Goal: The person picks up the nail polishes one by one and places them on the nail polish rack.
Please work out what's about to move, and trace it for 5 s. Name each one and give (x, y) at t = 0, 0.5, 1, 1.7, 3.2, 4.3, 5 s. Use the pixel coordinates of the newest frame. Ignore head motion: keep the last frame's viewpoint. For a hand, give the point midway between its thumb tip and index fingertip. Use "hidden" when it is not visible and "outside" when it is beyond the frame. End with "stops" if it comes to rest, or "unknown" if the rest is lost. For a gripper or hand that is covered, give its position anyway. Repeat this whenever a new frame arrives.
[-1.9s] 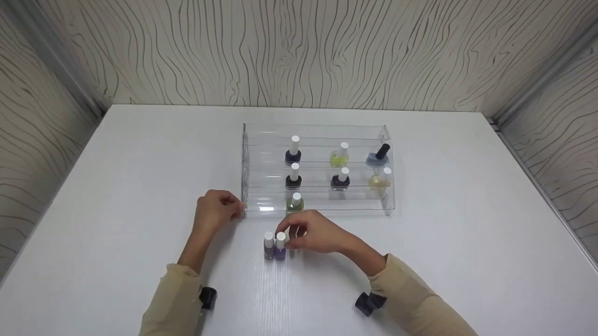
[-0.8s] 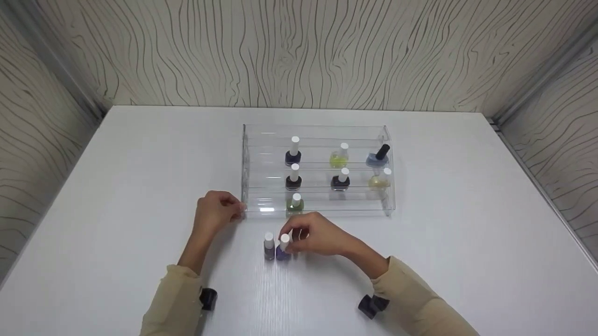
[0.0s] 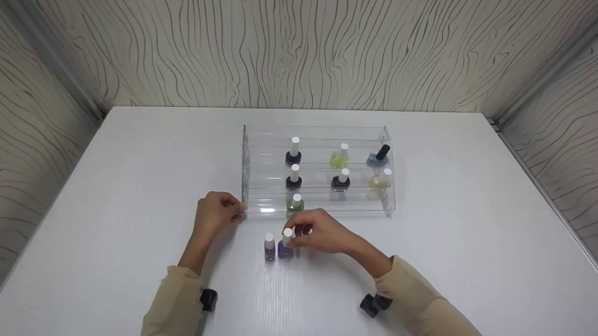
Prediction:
bright purple nail polish bottle: (286, 245) (301, 226) (323, 207) (343, 195) (344, 201) stops
right hand: (293, 249) (309, 230) (332, 213) (352, 199) (353, 208) (360, 201) (352, 194)

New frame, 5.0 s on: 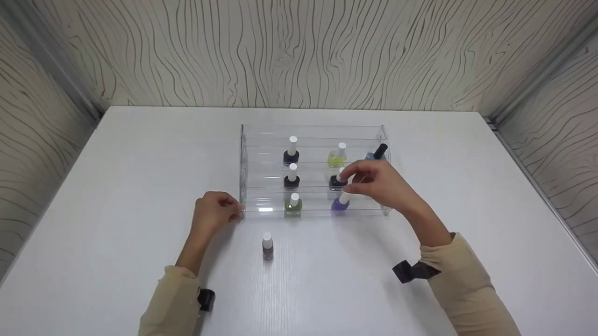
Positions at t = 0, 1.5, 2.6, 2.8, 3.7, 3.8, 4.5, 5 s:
grayish mauve nail polish bottle: (267, 247) (267, 247) (270, 247) (271, 247) (277, 237) (280, 233) (319, 197) (346, 183)
right hand: (350, 193) (284, 244) (279, 251) (280, 252) (285, 243) (288, 238) (329, 204) (356, 189)

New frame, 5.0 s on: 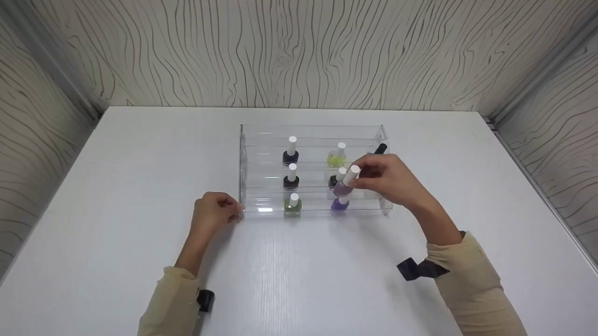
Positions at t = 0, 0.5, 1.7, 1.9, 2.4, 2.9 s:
grayish mauve nail polish bottle: (346, 183) (372, 178) (383, 198) stops
right hand: (356, 188) (381, 184) (391, 203) stops

